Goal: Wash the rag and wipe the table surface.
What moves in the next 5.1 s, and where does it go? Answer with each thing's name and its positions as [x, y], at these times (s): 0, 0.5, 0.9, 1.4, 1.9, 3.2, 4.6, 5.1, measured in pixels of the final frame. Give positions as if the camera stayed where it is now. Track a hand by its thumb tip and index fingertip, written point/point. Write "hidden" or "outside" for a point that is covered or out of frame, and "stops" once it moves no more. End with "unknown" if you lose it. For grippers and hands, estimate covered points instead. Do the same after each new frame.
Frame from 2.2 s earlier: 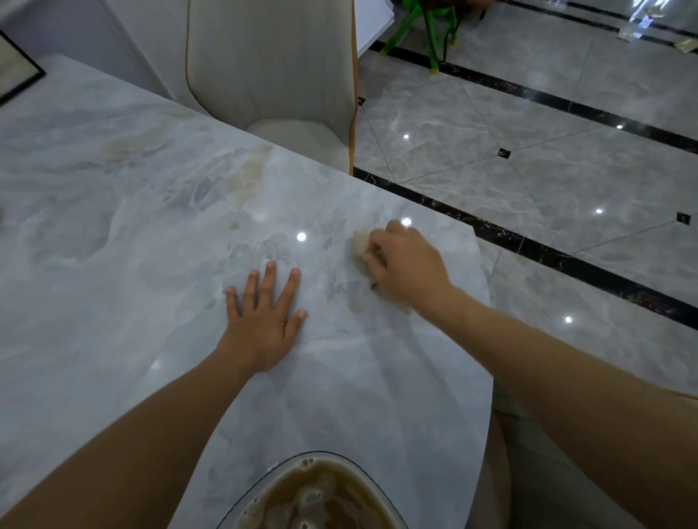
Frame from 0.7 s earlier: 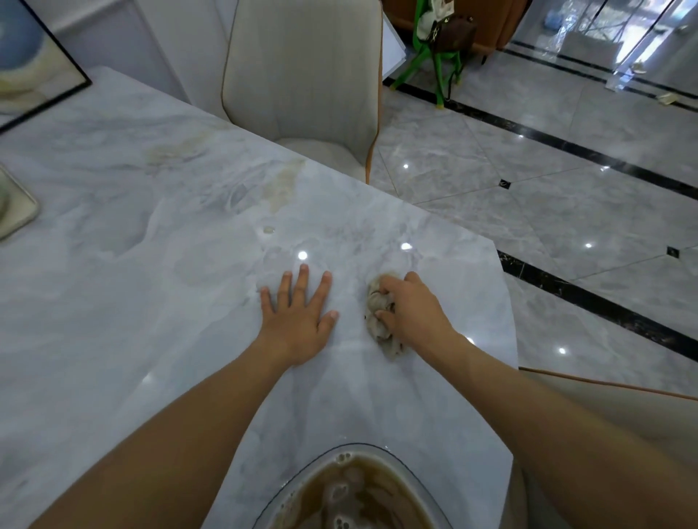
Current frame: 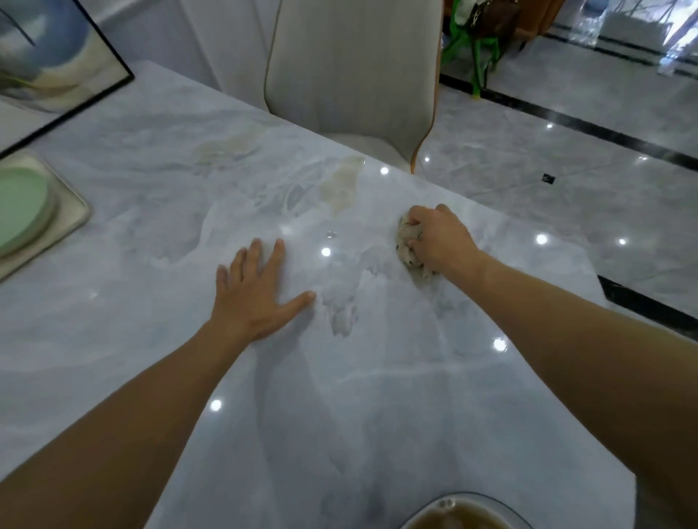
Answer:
beige rag: [410, 243] [383, 182] [357, 157] [324, 162] [316, 185] [321, 241] [432, 225] [378, 247]
left hand: [313, 291]/[277, 238] [302, 280]/[277, 235] [293, 278]/[274, 238] [290, 277]/[273, 237] [286, 275]/[272, 238] [278, 272]/[273, 239] [277, 274]/[273, 241] [248, 258]/[233, 225]
right hand: [418, 241]/[413, 228] [391, 182]/[385, 170] [365, 165]/[363, 170] [344, 168]/[318, 150] [339, 185]/[308, 179] [333, 245]/[322, 223] [435, 230]/[430, 212] [372, 251]/[375, 242]

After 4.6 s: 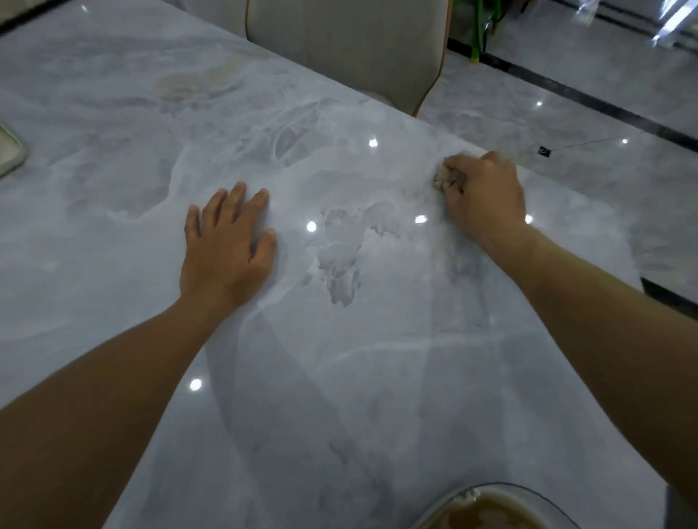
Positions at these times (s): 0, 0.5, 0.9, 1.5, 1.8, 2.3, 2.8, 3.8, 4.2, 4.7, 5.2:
beige rag: [447, 179] [386, 201] [302, 169] [265, 100] [252, 77] [231, 51] [187, 53] [205, 107] [174, 116] [155, 78] [115, 65]
left hand: [265, 231]/[260, 194] [228, 209]/[210, 171] [152, 202]/[125, 170] [154, 189]/[132, 153] [153, 184]/[133, 150] [151, 181]/[131, 147] [153, 183]/[133, 147] [149, 185]/[131, 152] [152, 186]/[133, 151] [150, 185]/[130, 149] [149, 184]/[128, 147]
right hand: [451, 184]/[445, 163] [380, 205]/[382, 196] [309, 179]/[296, 180] [271, 105]/[272, 76] [262, 79]/[261, 80] [242, 52]/[238, 44] [191, 48]/[190, 38] [210, 107]/[202, 87] [187, 117]/[177, 111] [175, 80]/[167, 80] [131, 62]/[126, 62]

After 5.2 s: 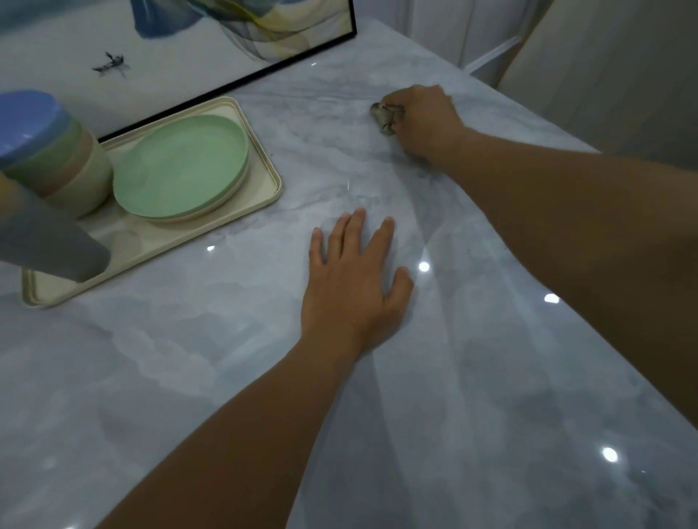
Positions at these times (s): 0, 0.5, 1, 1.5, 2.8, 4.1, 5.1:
beige rag: [385, 117] [399, 176] [494, 277] [554, 432] outside hidden hidden
left hand: [402, 266]/[387, 215] [400, 269]/[386, 220] [391, 268]/[388, 224] outside outside unknown
right hand: [406, 118]/[395, 115] [425, 180]/[405, 175] [514, 286]/[490, 264] [581, 469]/[551, 408] outside unknown

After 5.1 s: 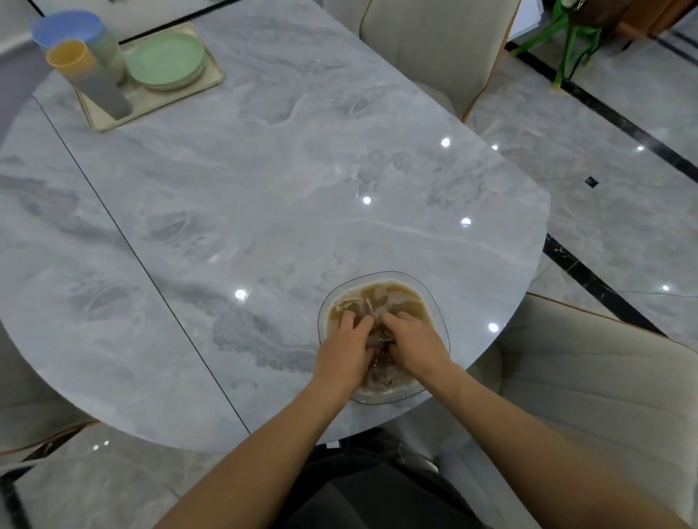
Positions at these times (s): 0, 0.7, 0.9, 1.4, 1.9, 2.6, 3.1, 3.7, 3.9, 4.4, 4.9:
beige rag: [378, 336] [384, 324] [384, 322] [381, 309] [382, 323] [384, 316] [399, 312] [387, 301] [392, 303] [383, 308] [382, 317]
left hand: [373, 346]/[371, 325] [368, 315]/[369, 319] [367, 306]/[370, 311] [375, 296]/[375, 302] [372, 320]/[379, 317] [372, 294]/[384, 301] [393, 286]/[396, 288] [341, 292]/[345, 296] [351, 312]/[358, 315] [374, 282]/[407, 296] [393, 315]/[402, 309]
right hand: [397, 344]/[383, 331] [398, 311]/[393, 312] [406, 307]/[408, 312] [395, 308]/[413, 312] [395, 322]/[383, 315] [388, 312]/[399, 308] [407, 345]/[413, 303] [426, 302]/[415, 302] [420, 302]/[414, 299] [400, 317]/[401, 290] [402, 331]/[398, 288]

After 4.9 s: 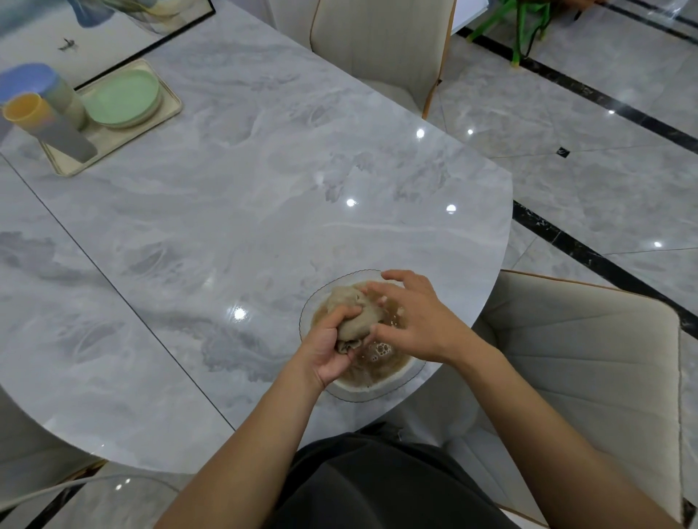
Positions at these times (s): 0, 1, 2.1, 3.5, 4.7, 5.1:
beige rag: [354, 316] [362, 336] [364, 339] [366, 339] [363, 333] [371, 317]
left hand: [366, 312]/[375, 305] [373, 319]/[374, 316] [368, 297]/[374, 313] [382, 326]/[377, 303] [361, 301]/[372, 322] [369, 283]/[376, 298]
right hand: [374, 327]/[366, 286] [403, 307]/[395, 301] [407, 306]/[395, 306] [412, 314]/[406, 316] [414, 319]/[404, 328] [412, 316]/[403, 323]

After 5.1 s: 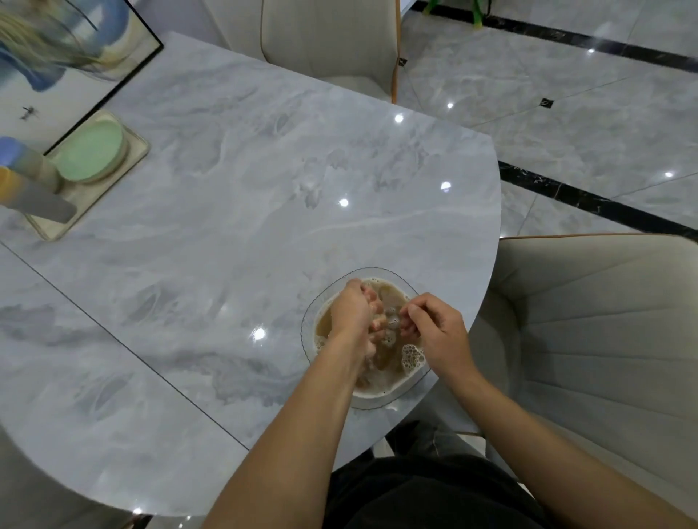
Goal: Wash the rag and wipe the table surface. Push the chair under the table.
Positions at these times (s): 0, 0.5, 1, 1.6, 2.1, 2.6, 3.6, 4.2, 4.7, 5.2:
beige rag: [369, 319] [380, 345] [359, 340] [354, 343] [363, 341] hidden hidden [155, 411] [185, 409] [185, 409]
left hand: [360, 283]/[369, 298] [387, 326]/[392, 330] [375, 330]/[367, 318] [353, 290]/[373, 313] [352, 302]/[373, 316] unknown
right hand: [412, 308]/[403, 318] [412, 306]/[399, 312] [408, 301]/[391, 303] [412, 300]/[399, 300] [422, 304]/[410, 303] [413, 307]/[402, 303] [375, 271]/[393, 262] [191, 366]/[185, 349] [174, 421]/[168, 406] [144, 498]/[138, 497]

